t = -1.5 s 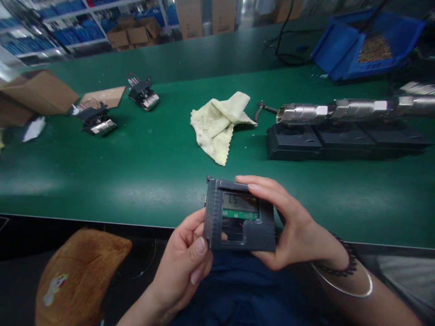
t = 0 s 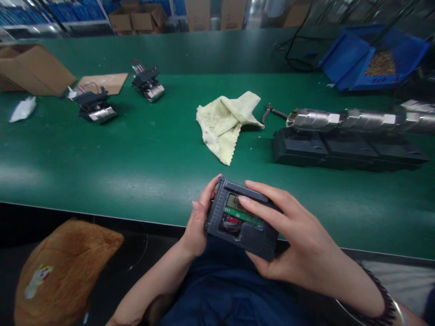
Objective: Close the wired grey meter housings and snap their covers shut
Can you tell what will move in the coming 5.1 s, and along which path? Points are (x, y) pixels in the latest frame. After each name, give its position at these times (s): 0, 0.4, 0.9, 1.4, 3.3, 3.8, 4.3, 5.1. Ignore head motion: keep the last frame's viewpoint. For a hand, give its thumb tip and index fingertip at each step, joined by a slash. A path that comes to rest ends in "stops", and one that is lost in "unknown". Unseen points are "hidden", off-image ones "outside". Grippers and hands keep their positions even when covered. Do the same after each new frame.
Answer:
grey meter housing with display and metal valve: (241, 220) (245, 217) (255, 209) (245, 217) hidden hidden (247, 234) (244, 227)
left hand: (194, 199)/(219, 179) (187, 217)/(201, 179) (237, 226)/(248, 229) (203, 215)/(215, 187) unknown
right hand: (254, 236)/(239, 202) (257, 238)/(245, 197) (264, 241)/(263, 183) (258, 235)/(246, 192) unknown

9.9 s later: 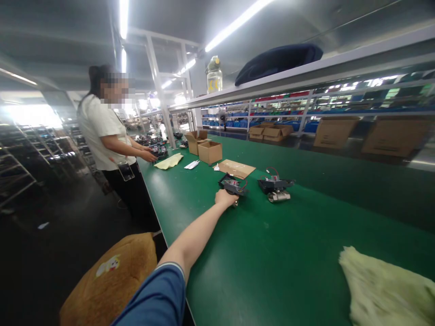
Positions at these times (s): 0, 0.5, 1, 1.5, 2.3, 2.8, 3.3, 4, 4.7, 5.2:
grey meter housing with display and metal valve: (233, 188) (261, 292) hidden hidden hidden hidden hidden hidden hidden hidden
left hand: (237, 194)/(232, 193) outside/(259, 285) unknown

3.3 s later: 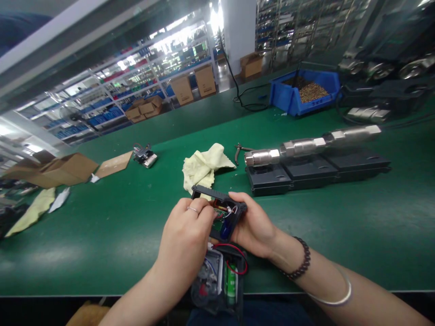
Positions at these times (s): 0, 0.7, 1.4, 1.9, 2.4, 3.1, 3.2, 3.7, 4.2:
grey meter housing with display and metal valve: (220, 251) (221, 246) (223, 245) (226, 236) stops
left hand: (213, 212)/(213, 218) (204, 212)/(205, 218) (209, 207)/(212, 209) (216, 206)/(218, 213) (208, 207)/(211, 213) (212, 218)/(216, 241) (210, 218)/(242, 223) (209, 207)/(205, 215) (213, 216)/(229, 214)
right hand: (225, 197)/(215, 202) (229, 194)/(208, 197) (233, 193)/(213, 203) (237, 187)/(221, 193) (235, 188)/(218, 193) (235, 186)/(218, 191) (234, 187)/(219, 191) (233, 188)/(218, 194) (236, 188)/(223, 192)

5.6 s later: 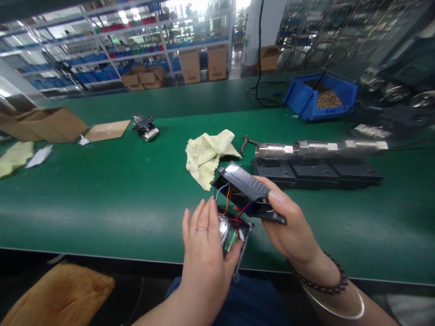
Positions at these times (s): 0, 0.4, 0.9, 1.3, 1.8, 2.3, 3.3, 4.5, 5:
grey meter housing with display and metal valve: (242, 208) (245, 222) (237, 227) (228, 232) (222, 252) (220, 249) (226, 280) (229, 291) (227, 290)
left hand: (231, 231)/(214, 201) (233, 235)/(235, 217) (231, 234)/(236, 220) (225, 237)/(207, 225) (219, 270)/(195, 233) (211, 270)/(200, 233) (204, 302)/(196, 232) outside/(214, 269) outside/(214, 265)
right hand: (264, 190)/(243, 182) (268, 210)/(246, 201) (247, 224)/(235, 209) (235, 240)/(228, 212) (227, 276)/(215, 235) (229, 271)/(214, 233) (235, 303)/(236, 232) outside/(229, 267) outside/(230, 271)

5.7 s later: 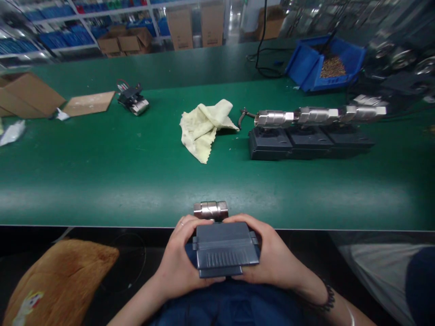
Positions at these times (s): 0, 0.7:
left hand: (227, 274)/(212, 227) (225, 265)/(215, 228)
right hand: (230, 274)/(224, 228) (234, 266)/(226, 228)

